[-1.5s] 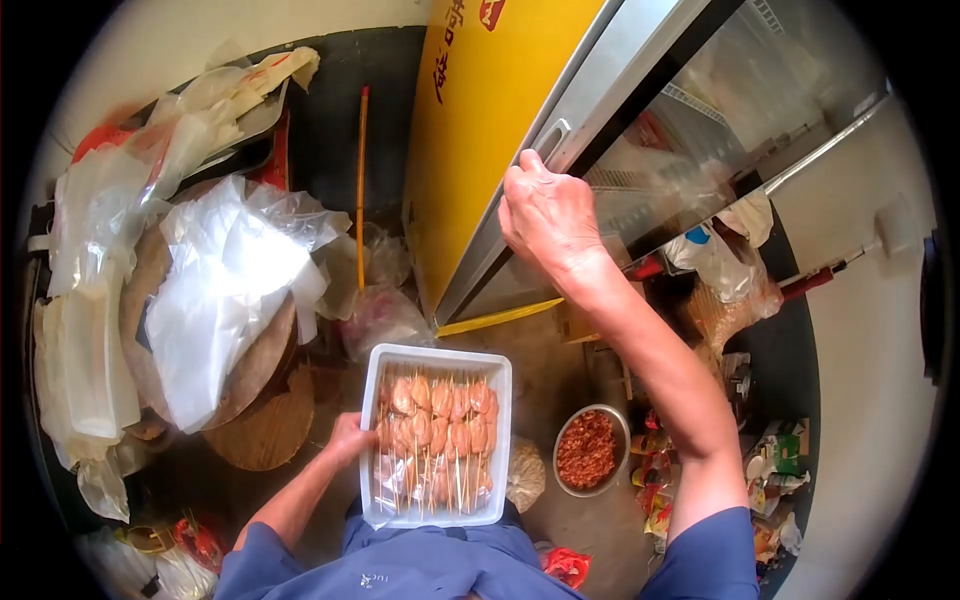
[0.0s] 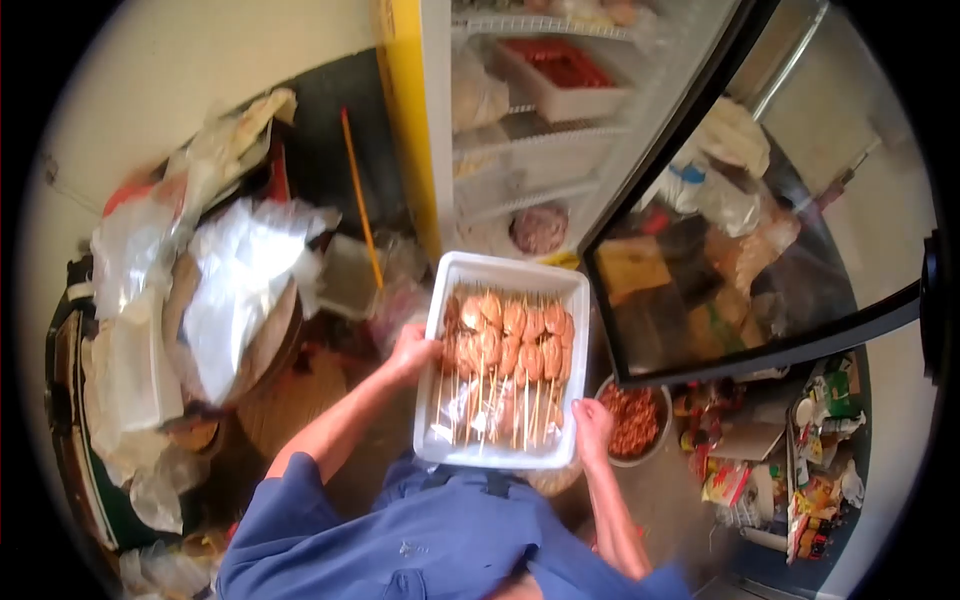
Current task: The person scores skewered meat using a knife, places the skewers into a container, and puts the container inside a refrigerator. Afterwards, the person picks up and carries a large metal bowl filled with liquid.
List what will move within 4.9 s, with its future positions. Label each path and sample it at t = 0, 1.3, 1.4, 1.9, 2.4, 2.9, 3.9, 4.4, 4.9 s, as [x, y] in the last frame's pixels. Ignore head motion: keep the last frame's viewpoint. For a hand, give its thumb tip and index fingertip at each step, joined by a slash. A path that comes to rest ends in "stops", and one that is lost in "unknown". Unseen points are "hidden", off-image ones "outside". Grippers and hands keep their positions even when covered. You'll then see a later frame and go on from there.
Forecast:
white plastic container of meat skewers: [504, 361] [601, 111] [601, 103] [573, 81] [568, 79] [575, 68] [575, 68] [575, 68] hidden
glass refrigerator door: [742, 240] [742, 240] [742, 240] [742, 240] [742, 240] [742, 240] [736, 313] [699, 317] [669, 287]
left hand: [441, 347]/[450, 340] [545, 61]/[542, 59] [544, 53]/[538, 48] [511, 18]/[509, 26] [503, 20]/[506, 30] [591, 115]/[587, 102] [687, 392]/[710, 346] [716, 381]/[713, 312] [656, 350]/[657, 291]
right hand: [575, 403]/[576, 403] [666, 90]/[663, 95] [660, 77]/[658, 80] [665, 75]/[654, 70] [578, 138]/[568, 141] [506, 248]/[502, 255] [609, 382]/[627, 373] [603, 404]/[627, 388] [537, 472]/[543, 467]

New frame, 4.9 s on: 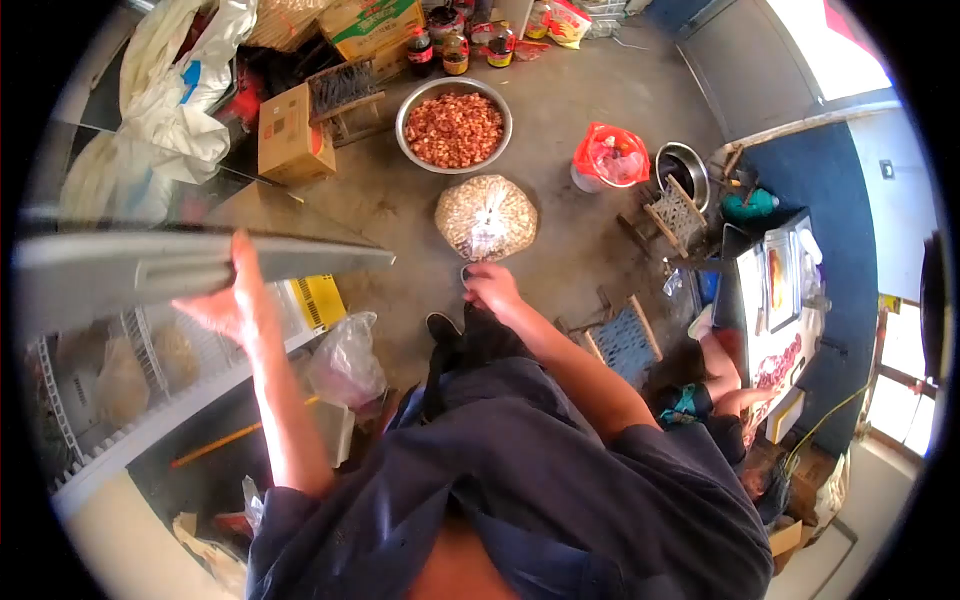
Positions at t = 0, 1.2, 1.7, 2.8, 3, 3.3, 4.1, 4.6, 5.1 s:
glass refrigerator door: [173, 225] [221, 205] [221, 205] hidden hidden hidden hidden hidden hidden
rectangular steel tray: [777, 280] [777, 280] [777, 280] [777, 280] [777, 280] [777, 280] [776, 264] [760, 169] [742, 138]
left hand: [239, 230]/[174, 248] [627, 245]/[639, 251] [736, 230]/[741, 250] [818, 197]/[815, 216] [823, 210]/[819, 227] [814, 214]/[808, 223] [764, 221]/[763, 222] [731, 135]/[725, 130] [718, 124]/[714, 120]
right hand: [470, 281]/[468, 269] [613, 268]/[597, 261] [691, 245]/[685, 239] [759, 212]/[760, 206] [782, 219]/[782, 210] [802, 250]/[799, 248] [749, 296]/[746, 296] [754, 269]/[752, 269] [743, 261]/[740, 260]

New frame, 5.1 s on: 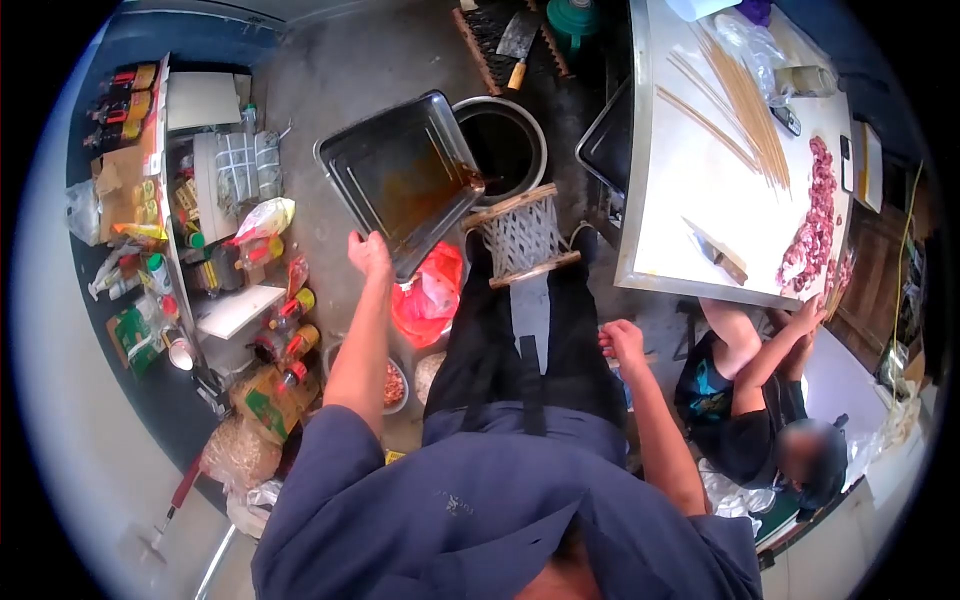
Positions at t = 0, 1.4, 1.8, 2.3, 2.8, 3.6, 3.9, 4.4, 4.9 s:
rectangular steel tray: [401, 180] [448, 149] [451, 151] [448, 159] [439, 158] [439, 154] [437, 153] [434, 152] [393, 177]
left hand: [373, 234]/[367, 233] [385, 214]/[381, 190] [382, 211]/[379, 188] [379, 218]/[378, 194] [380, 215]/[376, 191] [380, 214]/[376, 182] [379, 213]/[374, 183] [379, 212]/[377, 180] [356, 228]/[343, 213]
right hand: [607, 326]/[603, 329] [609, 319]/[605, 323] [607, 320]/[603, 324] [605, 316]/[601, 320] [603, 313]/[600, 318] [601, 310]/[599, 315] stops

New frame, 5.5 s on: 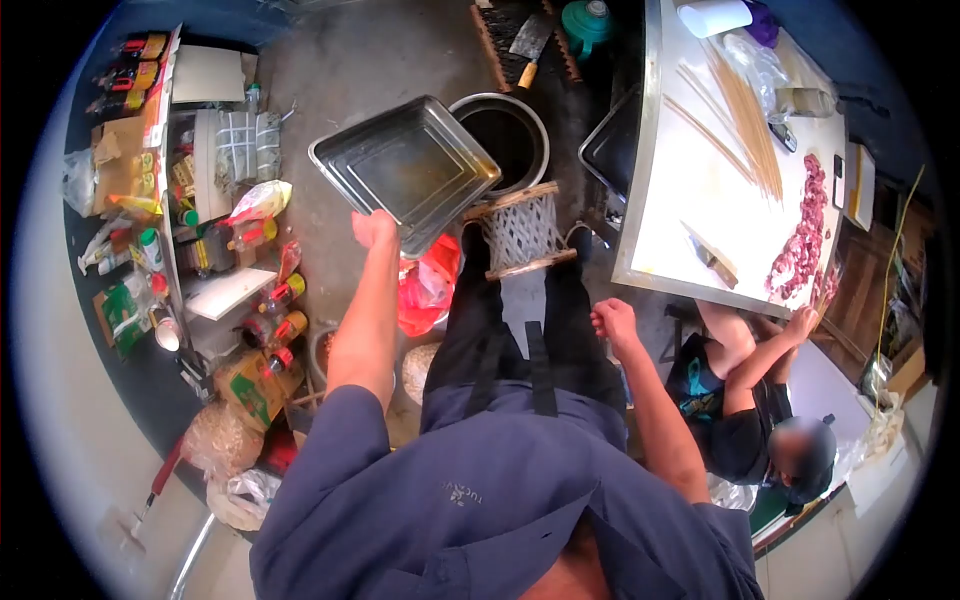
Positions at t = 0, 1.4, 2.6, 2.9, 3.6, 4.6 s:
rectangular steel tray: [405, 169] [629, 158] [675, 178] stops
left hand: [374, 213]/[367, 208] [537, 190]/[533, 166] [414, 211]/[418, 209] [390, 265]/[395, 265] [375, 317]/[379, 317] [302, 196]/[304, 201]
right hand: [597, 306]/[594, 310] [618, 323]/[614, 328] [613, 305]/[609, 309] [564, 308]/[560, 311] [575, 343]/[575, 347] [434, 263]/[432, 266]

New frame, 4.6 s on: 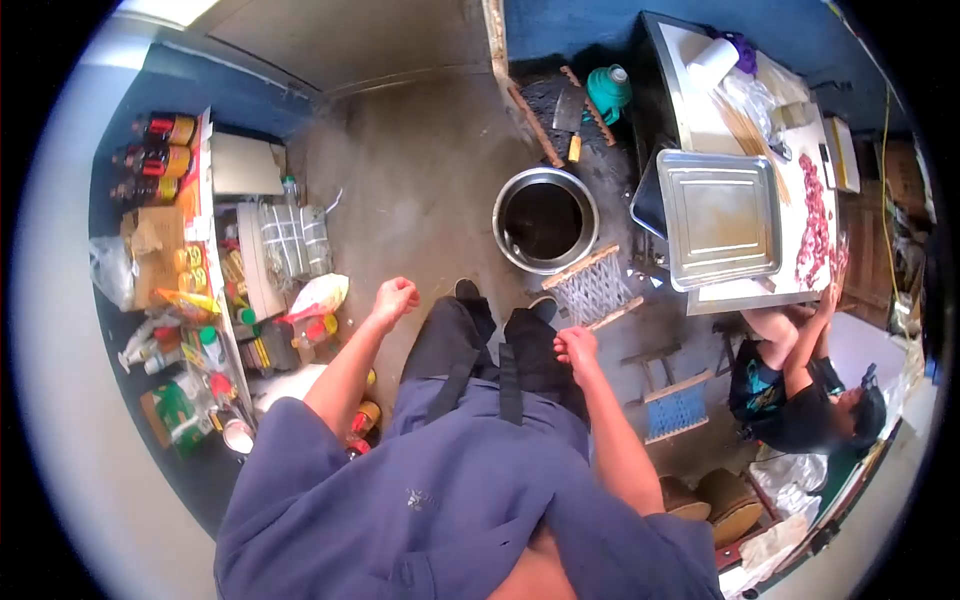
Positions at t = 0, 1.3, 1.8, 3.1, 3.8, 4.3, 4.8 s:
large metal bowl of dark liquid: [545, 220] [548, 213] [546, 214] [510, 188] [483, 72] [534, 65] [586, 55]
folding stool with gray woven seat: [593, 289] [603, 307] [620, 303] stops
left hand: [414, 287]/[416, 291] [503, 205]/[500, 197] [507, 206]/[508, 204] [439, 174]/[451, 165] [381, 34]/[409, 49] outside outside
right hand: [561, 331]/[559, 335] [604, 335]/[608, 335] [563, 283]/[575, 275] [540, 265]/[548, 262] [527, 188]/[544, 180] [560, 148]/[569, 146] [582, 120]/[597, 120]

